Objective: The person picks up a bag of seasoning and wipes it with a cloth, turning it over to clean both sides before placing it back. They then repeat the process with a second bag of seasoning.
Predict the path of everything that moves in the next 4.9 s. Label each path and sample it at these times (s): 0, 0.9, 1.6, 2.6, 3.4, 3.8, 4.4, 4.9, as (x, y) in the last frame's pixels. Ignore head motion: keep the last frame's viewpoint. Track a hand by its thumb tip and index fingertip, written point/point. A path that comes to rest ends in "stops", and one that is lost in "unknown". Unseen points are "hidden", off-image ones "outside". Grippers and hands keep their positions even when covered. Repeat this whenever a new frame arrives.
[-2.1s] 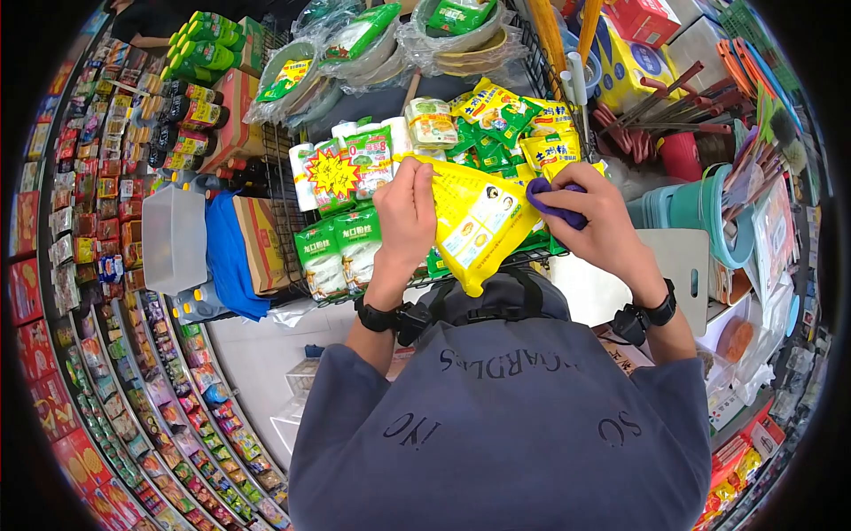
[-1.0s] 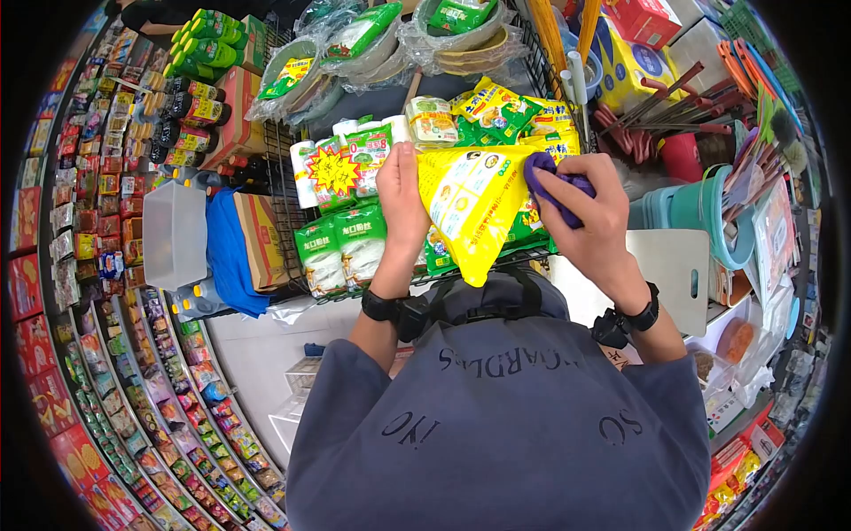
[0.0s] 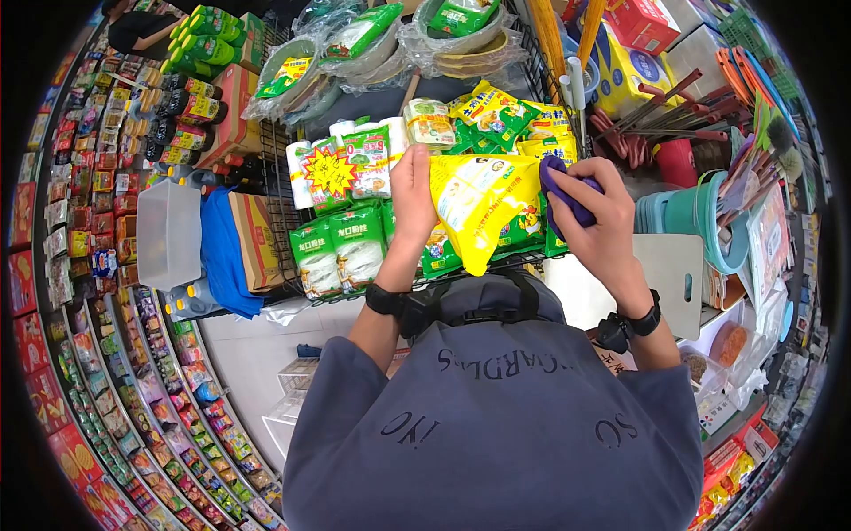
purple cloth: (566, 190) (499, 230) (526, 195) (543, 239) (523, 212) (557, 244) (525, 218) (529, 236)
yellow and green seasoning bag: (480, 203) (482, 198) (500, 233) (494, 249) (499, 259) (479, 256) (501, 274) (492, 283)
left hand: (422, 145)/(440, 161) (451, 152)/(448, 163) (475, 177)/(465, 190) (474, 187)/(465, 202) (475, 192)/(472, 210) (454, 185)/(455, 205) (488, 198)/(484, 220) (487, 204)/(481, 226)
right hand: (555, 204)/(550, 180) (509, 247)/(494, 231) (522, 205)/(515, 193) (534, 237)/(525, 222) (502, 210)/(497, 206) (538, 241)/(530, 233) (509, 216)/(503, 208) (513, 243)/(507, 230)

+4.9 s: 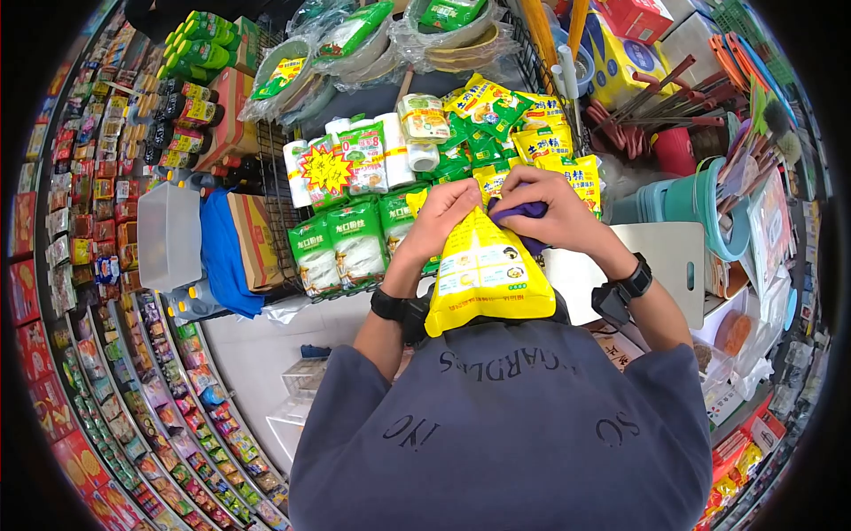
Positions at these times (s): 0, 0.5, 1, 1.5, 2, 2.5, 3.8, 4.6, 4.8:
purple cloth: (523, 220) (520, 191) (535, 221) (572, 218) (489, 247) (463, 289) (532, 222) (526, 215) (523, 221)
yellow and green seasoning bag: (487, 269) (489, 272) (488, 254) (474, 225) (468, 205) (431, 204) (498, 195) (502, 202) (503, 201)
left hand: (479, 191)/(474, 213) (481, 197)/(478, 219) (462, 181)/(463, 201) (428, 163)/(436, 183) (415, 177)/(427, 196) (395, 208)/(416, 207) (491, 209)/(487, 205) (490, 231)/(480, 213) (492, 236)/(481, 208)
right hand: (506, 228)/(499, 216) (506, 189)/(504, 177) (524, 231)/(519, 217) (561, 216)/(561, 201) (483, 256)/(479, 243) (460, 299)/(457, 287) (517, 202)/(519, 200) (529, 226)/(528, 220) (528, 236)/(529, 231)

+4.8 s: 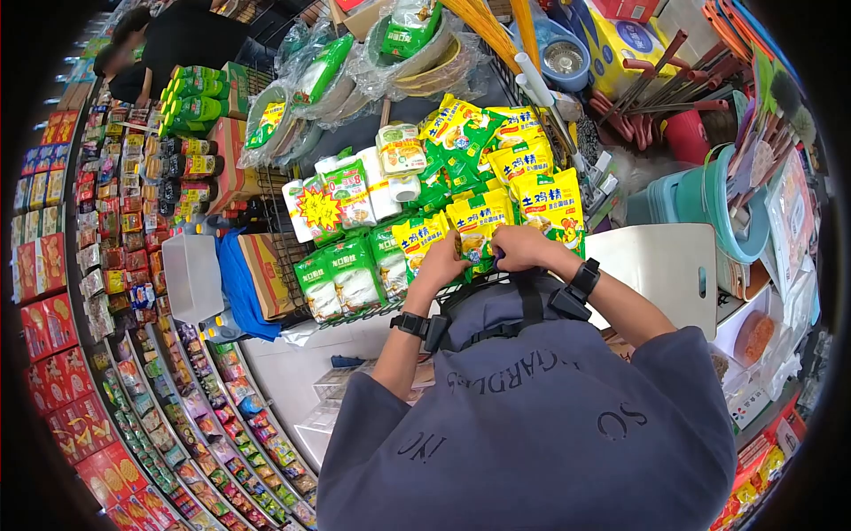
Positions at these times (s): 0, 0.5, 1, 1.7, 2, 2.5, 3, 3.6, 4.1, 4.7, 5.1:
purple cloth: (497, 250) (504, 265) (504, 263) (507, 262) (562, 245) (584, 247) (573, 244) (556, 262) (575, 250) (528, 248) (521, 255)
yellow and green seasoning bag: (481, 227) (482, 226) (484, 228) (489, 230) (482, 245) stops
yellow and green seasoning bag: (551, 211) (551, 211) (551, 211) (551, 211) (551, 211) (548, 217) (540, 219) (516, 238) (513, 247) (527, 265) (520, 267)
left hand: (469, 265)/(459, 237) (483, 268)/(491, 216) (483, 266)/(490, 217) (484, 267)/(491, 217) (499, 243)/(498, 220) (539, 227)/(517, 220) (540, 228)/(522, 203) (516, 279)/(523, 236) (511, 283)/(510, 239) (519, 297)/(525, 250) (512, 301)/(516, 251)
right hand: (502, 265)/(505, 258) (506, 277)/(509, 268) (506, 278)/(509, 270) (503, 272)/(506, 261) (556, 217)/(551, 217) (579, 219)/(580, 224) (567, 219)/(564, 221) (551, 241)/(549, 239) (580, 223)/(576, 226) (526, 280)/(518, 244) (529, 276)/(513, 259)

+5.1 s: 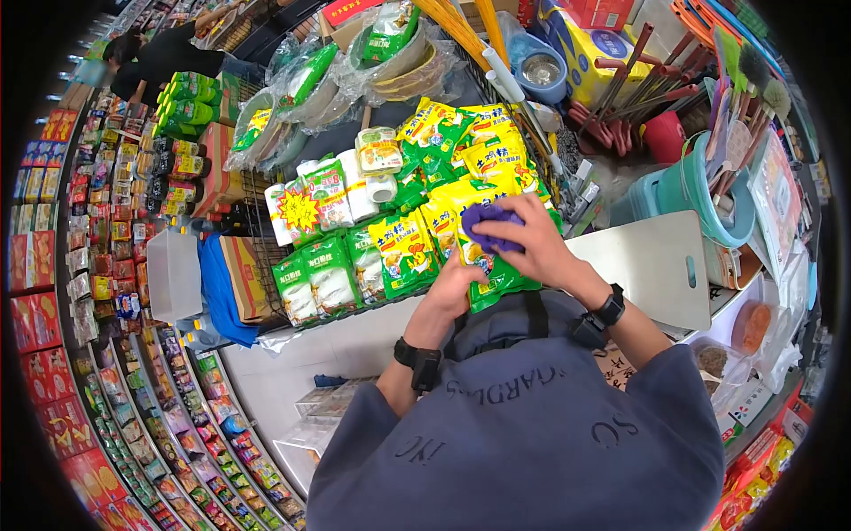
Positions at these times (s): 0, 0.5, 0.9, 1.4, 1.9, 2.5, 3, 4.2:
purple cloth: (491, 227) (487, 236) (500, 208) (496, 249) (505, 250) (504, 254) (529, 237) (528, 193)
yellow and green seasoning bag: (493, 247) (502, 260) (507, 261) (481, 225) (478, 225) (473, 224) (474, 220) (498, 234)
left hand: (486, 281)/(488, 231) (487, 285)/(493, 242) (498, 294)/(508, 248) (478, 265)/(481, 219) (476, 260)/(478, 215) (472, 253)/(474, 212) (475, 251)/(471, 207) (487, 269)/(490, 223)
right hand: (501, 251)/(481, 228) (490, 256)/(480, 227) (494, 222)/(493, 201) (499, 273)/(489, 253) (509, 273)/(500, 252) (514, 275)/(501, 258) (536, 255)/(525, 240) (529, 205)/(527, 190)

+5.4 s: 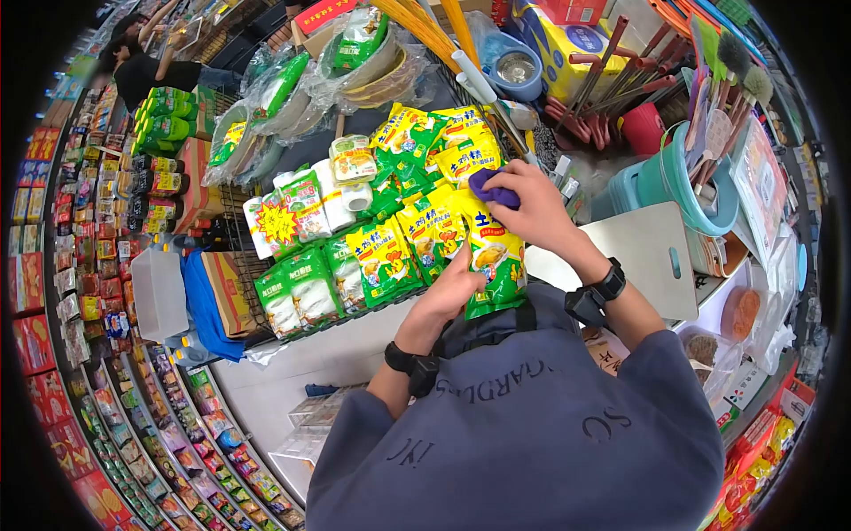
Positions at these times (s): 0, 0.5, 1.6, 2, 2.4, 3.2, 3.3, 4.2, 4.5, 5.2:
purple cloth: (493, 190) (483, 216) (477, 252) (497, 271) (530, 219) (575, 201) (574, 211) (485, 291) (450, 301) (438, 271)
yellow and green seasoning bag: (492, 252) (501, 269) (473, 241) (454, 229) (480, 234) (480, 273) (479, 299) (446, 387) (427, 429) (329, 367)
left hand: (485, 287)/(490, 234) (487, 290)/(493, 241) (470, 274)/(465, 231) (454, 259)/(443, 216) (465, 265)/(460, 225) (453, 263)/(459, 227) (441, 272)/(452, 234) (437, 349)/(413, 346) (429, 390)/(411, 379) (317, 335)/(338, 304)
right hand: (496, 207)/(492, 187) (492, 242)/(478, 221) (487, 274)/(478, 256) (509, 292)/(495, 275) (527, 233)/(521, 210) (573, 206)/(568, 181) (576, 224)/(567, 194) (502, 326)/(472, 309) (466, 332)/(433, 314) (448, 295)/(430, 276)

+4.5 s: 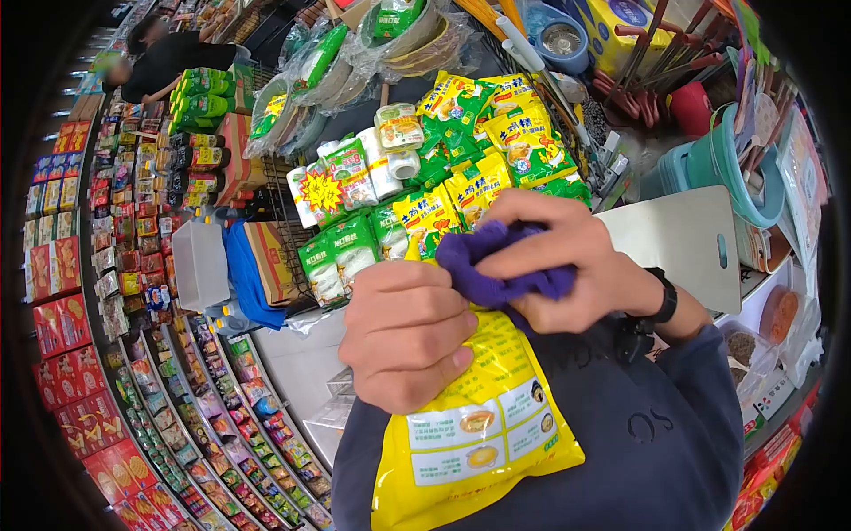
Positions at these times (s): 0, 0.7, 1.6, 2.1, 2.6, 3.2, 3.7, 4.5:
purple cloth: (501, 265) (489, 235) (487, 293) (457, 246) (470, 229) (504, 239) (491, 240) (496, 200)
yellow and green seasoning bag: (468, 405) (367, 333) (389, 246) (440, 183) (465, 262) (473, 271) (480, 257) (483, 257)
left hand: (474, 362)/(456, 348) (356, 297)/(381, 265) (403, 215)/(441, 224) (446, 221)/(481, 242) (459, 208)/(492, 239) (492, 243)/(518, 277) (494, 238)/(512, 272) (505, 237)/(508, 270)
right hand: (517, 301)/(483, 278) (499, 262)/(480, 240) (497, 313)/(474, 295) (469, 280)/(441, 256) (485, 253)/(452, 231) (518, 273)/(494, 248) (502, 261)/(492, 245) (505, 224)/(495, 204)

